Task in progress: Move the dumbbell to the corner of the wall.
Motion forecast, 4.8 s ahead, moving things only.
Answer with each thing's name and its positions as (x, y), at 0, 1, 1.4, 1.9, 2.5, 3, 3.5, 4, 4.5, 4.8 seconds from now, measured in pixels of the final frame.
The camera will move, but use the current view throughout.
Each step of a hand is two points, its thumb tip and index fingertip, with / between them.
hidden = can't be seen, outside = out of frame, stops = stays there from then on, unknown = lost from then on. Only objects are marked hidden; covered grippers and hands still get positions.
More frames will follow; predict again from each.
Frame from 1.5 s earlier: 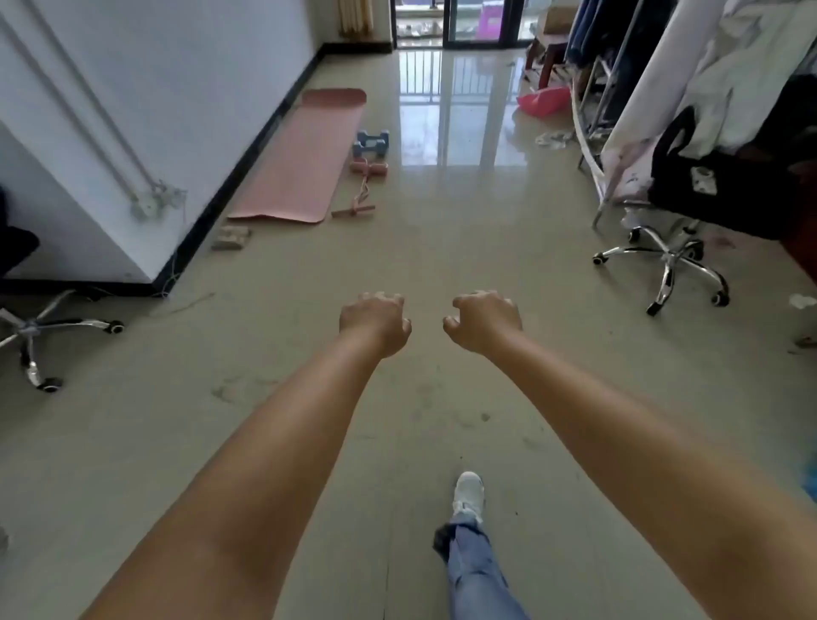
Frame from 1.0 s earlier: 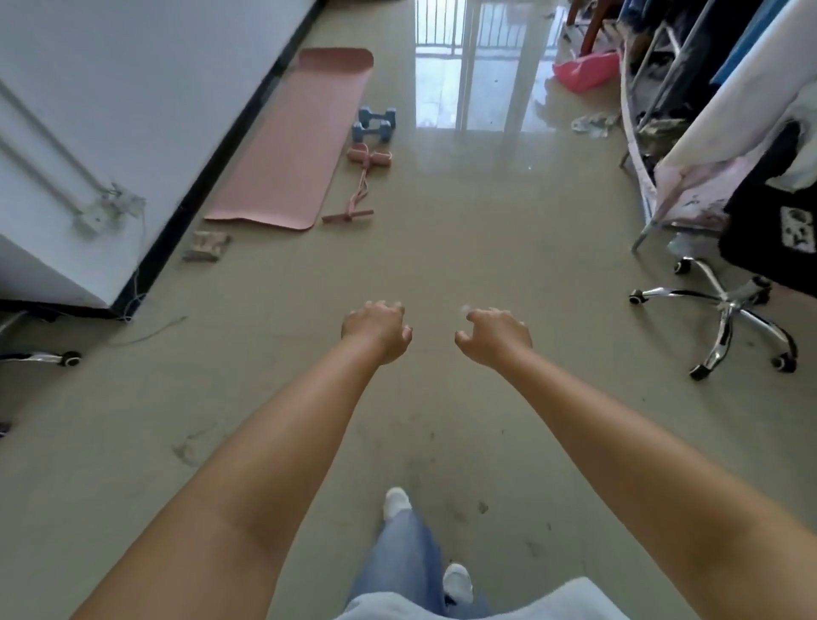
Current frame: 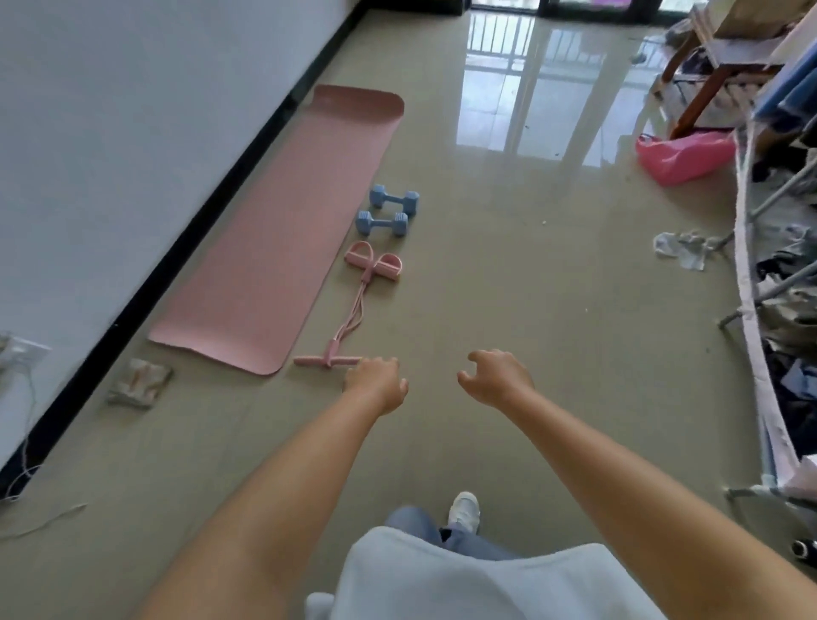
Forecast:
blue dumbbell: (382, 224) (382, 224) (382, 224) (382, 224) (380, 231) (387, 195) (400, 83) (446, 9) outside outside
blue dumbbell: (394, 199) (394, 199) (394, 199) (394, 199) (394, 203) (407, 176) (434, 66) (494, 8) outside outside
left hand: (403, 375)/(388, 366) (407, 107)/(398, 119) (386, 113)/(380, 125) (378, 166)/(376, 176) (375, 223)/(373, 232) (384, 188)/(379, 195) (398, 74)/(393, 79) (448, 4)/(443, 0) outside outside
right hand: (462, 369)/(472, 360) (446, 83)/(447, 90) (410, 77)/(412, 86) (392, 142)/(394, 148) (384, 203)/(389, 203) (395, 172)/(400, 176) (422, 60)/(427, 61) (484, 3)/outside outside outside

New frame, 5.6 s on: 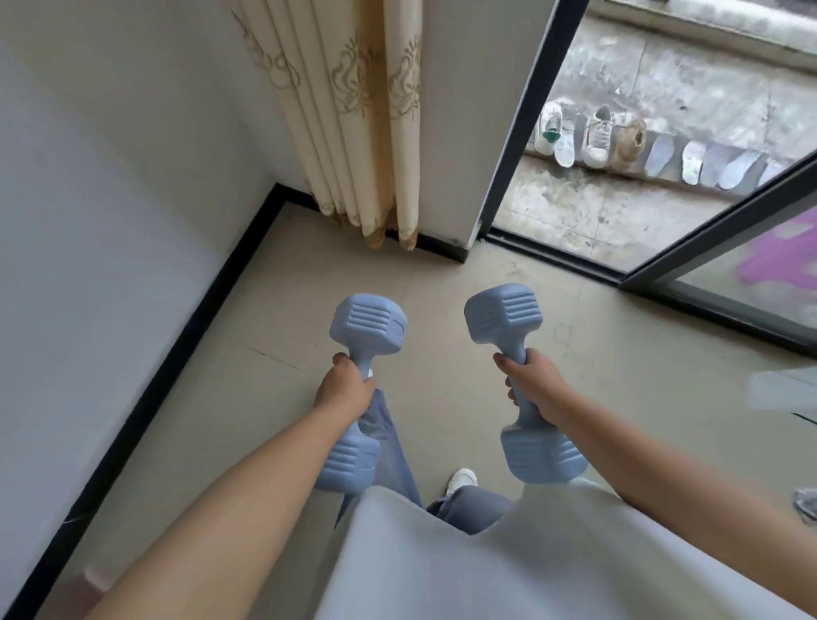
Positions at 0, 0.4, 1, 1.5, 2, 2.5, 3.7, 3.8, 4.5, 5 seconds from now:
blue dumbbell: (355, 390) (343, 286) (372, 302) (374, 297) (375, 297) (375, 299) (414, 286) stops
blue dumbbell: (522, 384) (454, 273) (439, 300) (434, 280) (427, 266) (424, 257) stops
left hand: (368, 375)/(351, 373) (349, 275)/(341, 272) (376, 295)/(369, 292) (379, 293)/(371, 289) (380, 292)/(372, 287) (380, 294)/(371, 287) (416, 283)/(423, 282) (417, 283)/(425, 281) (414, 281)/(423, 280) (404, 295)/(411, 287)
right hand: (497, 357)/(505, 367) (452, 286)/(456, 283) (441, 310)/(443, 305) (434, 285)/(434, 282) (425, 271)/(426, 261) (424, 261)/(425, 253) (442, 292)/(445, 294) (446, 289)/(446, 292) (447, 283)/(449, 287) (443, 281)/(450, 280)

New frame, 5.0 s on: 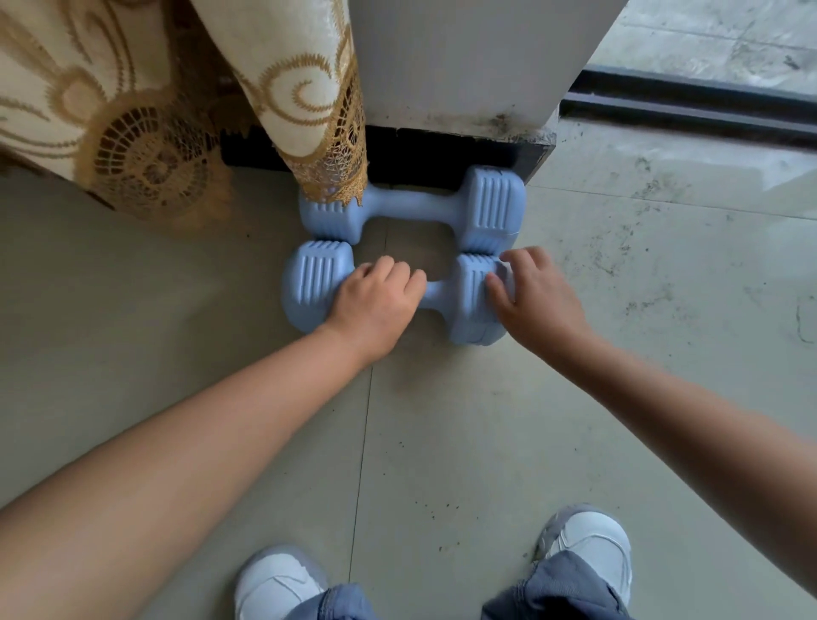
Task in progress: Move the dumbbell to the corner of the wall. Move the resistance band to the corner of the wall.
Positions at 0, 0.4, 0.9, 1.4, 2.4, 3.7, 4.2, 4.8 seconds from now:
left hand: (373, 337)/(388, 306) (232, 330)/(224, 264) unknown
right hand: (492, 269)/(503, 255) (367, 313)/(377, 242) unknown

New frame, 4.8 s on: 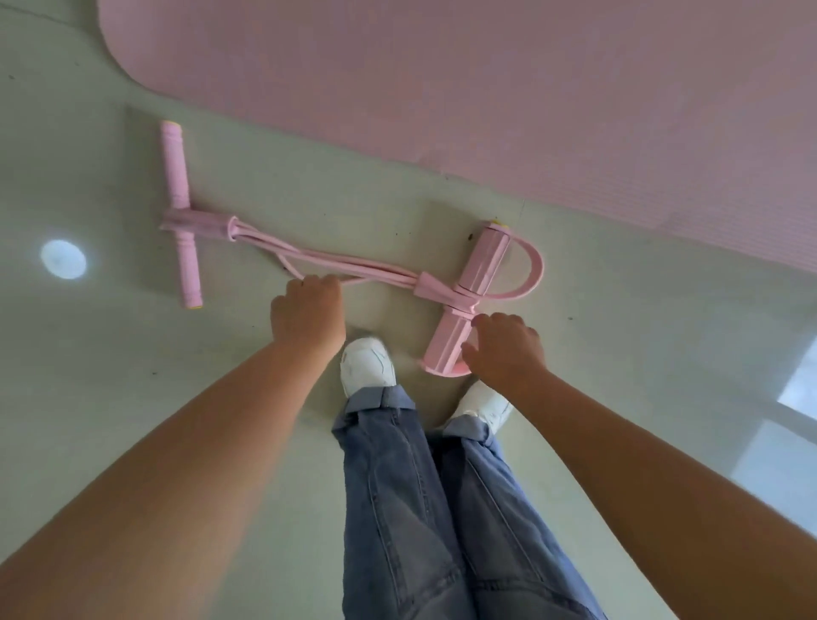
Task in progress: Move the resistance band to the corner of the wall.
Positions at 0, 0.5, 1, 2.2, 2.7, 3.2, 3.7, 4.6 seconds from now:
pink pedal resistance band: (364, 270) (354, 269) (419, 220) hidden hidden hidden hidden outside
left hand: (321, 303)/(320, 282) (240, 243)/(244, 234) (308, 256)/(318, 245) unknown
right hand: (470, 336)/(474, 320) (433, 294)/(437, 278) (473, 304)/(495, 297) unknown

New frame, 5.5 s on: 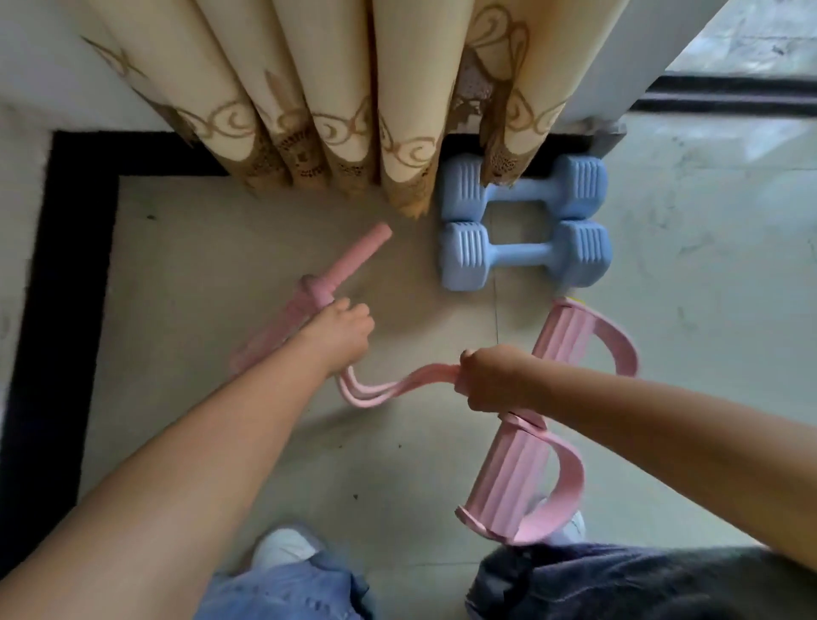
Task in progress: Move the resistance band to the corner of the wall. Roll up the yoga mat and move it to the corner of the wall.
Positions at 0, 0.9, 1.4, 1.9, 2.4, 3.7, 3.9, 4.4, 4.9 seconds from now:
pink pedal resistance band: (408, 382) (385, 352) (394, 328) (396, 319) (391, 294) (382, 274) stops
left hand: (352, 340)/(351, 341) (332, 283)/(340, 257) (366, 267)/(351, 232) (376, 244)/(360, 210) (349, 240)/(352, 231) (309, 278)/(307, 260) (285, 300)/(286, 272) unknown
right hand: (473, 382)/(471, 369) (437, 371)/(444, 360) (435, 343)/(444, 341) (435, 333)/(444, 337) (419, 277)/(432, 280) (394, 287)/(401, 267) (396, 293)/(400, 266) unknown

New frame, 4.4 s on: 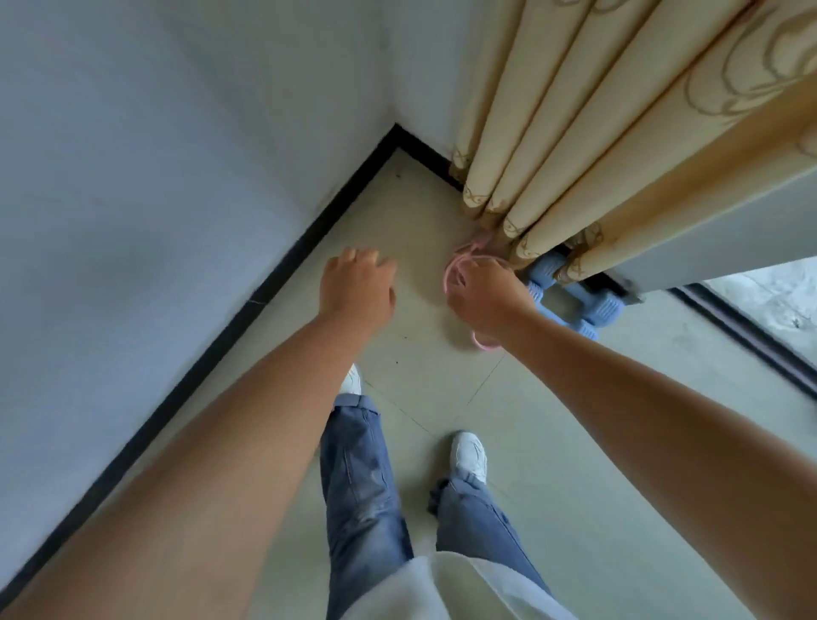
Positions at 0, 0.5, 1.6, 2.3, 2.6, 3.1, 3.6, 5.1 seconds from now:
left hand: (385, 281)/(382, 267) outside outside outside outside outside outside outside
right hand: (450, 286)/(461, 277) outside outside outside outside outside outside outside

